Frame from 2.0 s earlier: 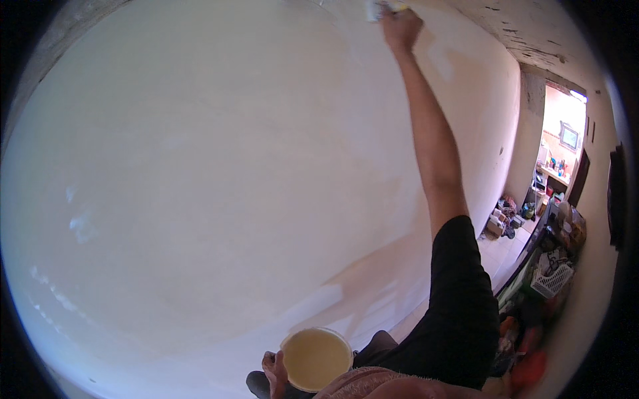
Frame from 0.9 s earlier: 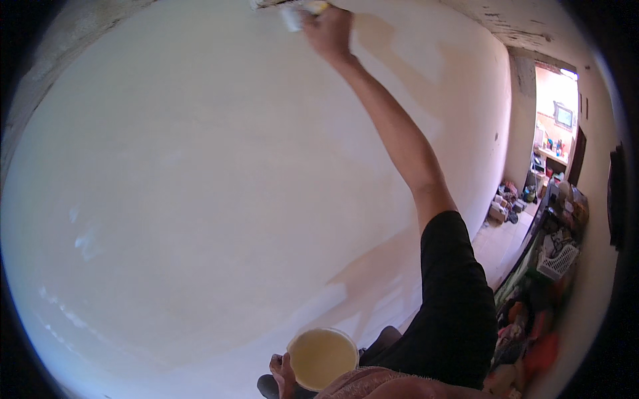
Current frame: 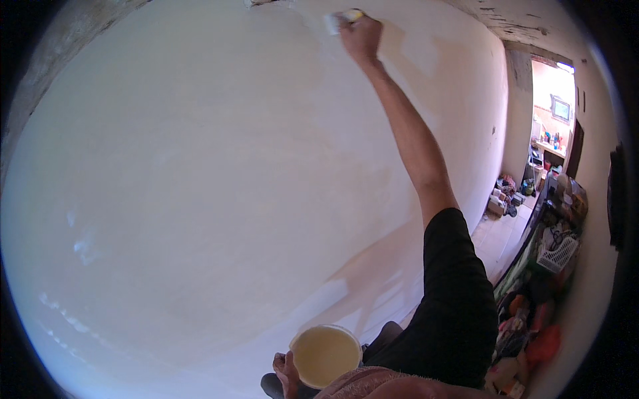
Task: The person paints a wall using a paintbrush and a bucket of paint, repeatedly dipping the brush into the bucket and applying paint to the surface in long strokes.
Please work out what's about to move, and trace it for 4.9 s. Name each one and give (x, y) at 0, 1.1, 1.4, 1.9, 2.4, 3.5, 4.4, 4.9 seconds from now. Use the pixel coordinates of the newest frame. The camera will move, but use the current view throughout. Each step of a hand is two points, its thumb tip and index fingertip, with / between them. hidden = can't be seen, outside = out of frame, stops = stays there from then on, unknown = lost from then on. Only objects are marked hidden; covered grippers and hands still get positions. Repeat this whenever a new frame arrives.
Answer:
yellow-handled paintbrush: (341, 20) (321, 34) (391, 35) (321, 38) (398, 60) (331, 349) (329, 341) (314, 348)
right hand: (336, 16)/(347, 19) (334, 25)/(333, 29) (393, 27)/(399, 33) (338, 32)/(342, 37) (408, 63)/(410, 66) (334, 351)/(331, 345) (345, 350)/(336, 340) (318, 351)/(314, 346)

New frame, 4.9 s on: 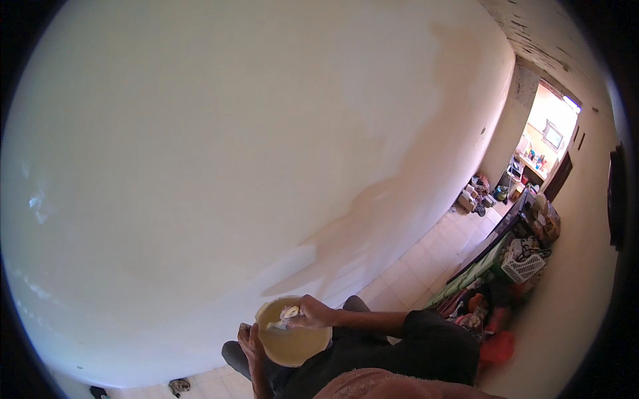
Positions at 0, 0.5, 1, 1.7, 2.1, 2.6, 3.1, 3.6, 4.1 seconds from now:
yellow-handled paintbrush: (284, 319) (294, 327) (281, 320) (293, 322) (296, 314) (282, 310) (366, 121) (402, 22) (345, 8)
right hand: (288, 323)/(284, 317) (298, 329)/(293, 322) (293, 328)/(286, 316) (300, 325)/(297, 318) (305, 321)/(301, 313) (293, 314)/(289, 306) (391, 124)/(389, 120) (420, 20)/(418, 23) (344, 7)/(353, 11)

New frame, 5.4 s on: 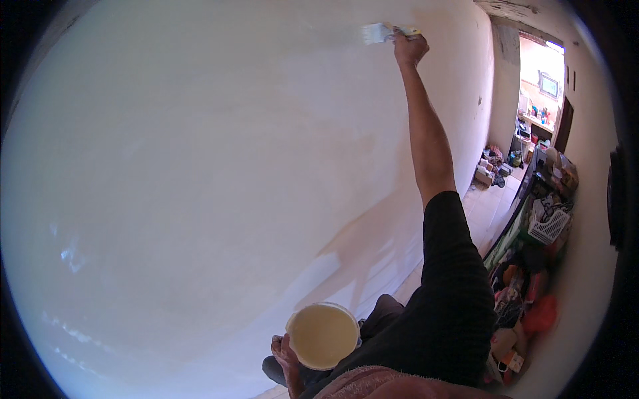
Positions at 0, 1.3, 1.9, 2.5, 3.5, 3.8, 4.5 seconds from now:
yellow-handled paintbrush: (389, 33) (336, 223) (328, 323) (324, 328) (334, 334) (322, 331) (333, 344)
right hand: (392, 28)/(398, 32) (357, 213)/(355, 204) (332, 326)/(328, 322) (325, 332)/(325, 325) (337, 334)/(336, 330) (328, 331)/(325, 327) (338, 339)/(335, 336)

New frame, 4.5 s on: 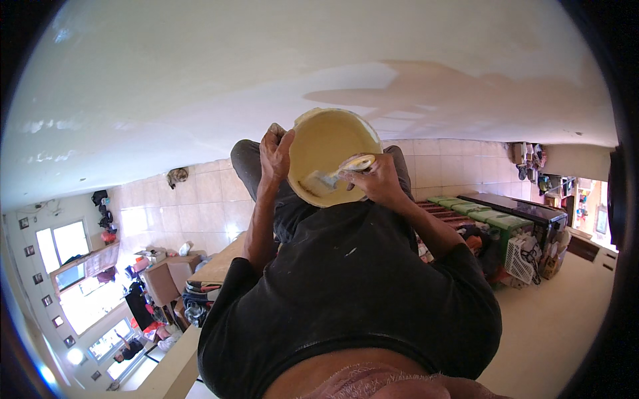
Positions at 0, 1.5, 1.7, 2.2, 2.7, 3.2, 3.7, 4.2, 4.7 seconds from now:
yellow-handled paintbrush: (336, 175) (519, 36) hidden hidden hidden hidden hidden hidden hidden
small plastic paint bucket: (333, 158) (323, 153) (322, 151) (318, 150) stops
left hand: (292, 131)/(284, 142) (283, 130)/(274, 140) (284, 130)/(275, 139) (279, 128)/(273, 137) (273, 130)/(268, 137) (279, 132)/(275, 135) (279, 130)/(273, 135) (276, 124)/(268, 133) (280, 129)/(270, 138)
right hand: (346, 173)/(345, 167) (536, 60)/(533, 53) unknown

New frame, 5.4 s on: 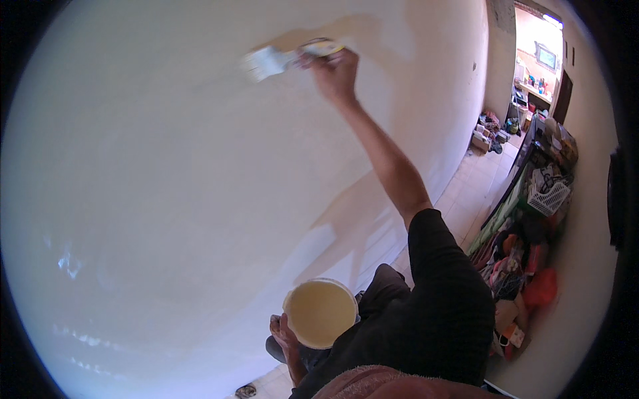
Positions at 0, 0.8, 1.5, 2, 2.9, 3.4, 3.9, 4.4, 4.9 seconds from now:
yellow-handled paintbrush: (291, 57) (371, 34) (322, 277) (328, 303) (309, 299) (325, 321) (314, 297) (320, 307) (333, 138)
right hand: (300, 54)/(302, 54) (378, 31)/(381, 31) (329, 269)/(324, 263) (331, 306)/(328, 299) (323, 305)/(311, 299) (326, 318)/(320, 308) (324, 304)/(313, 298) (325, 309)/(323, 304) (352, 136)/(351, 129)

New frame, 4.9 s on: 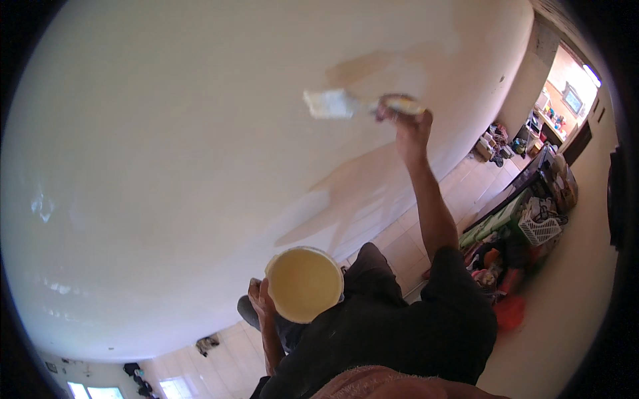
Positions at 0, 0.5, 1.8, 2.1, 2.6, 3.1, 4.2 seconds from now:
yellow-handled paintbrush: (362, 105) (425, 26) (356, 62) (387, 50) (370, 69) (427, 62) (423, 70)
right hand: (383, 108)/(383, 101) (439, 29)/(439, 31) (362, 65)/(365, 63) (398, 54)/(398, 52) (370, 75)/(375, 71) (434, 62)/(435, 63) (437, 77)/(439, 74)

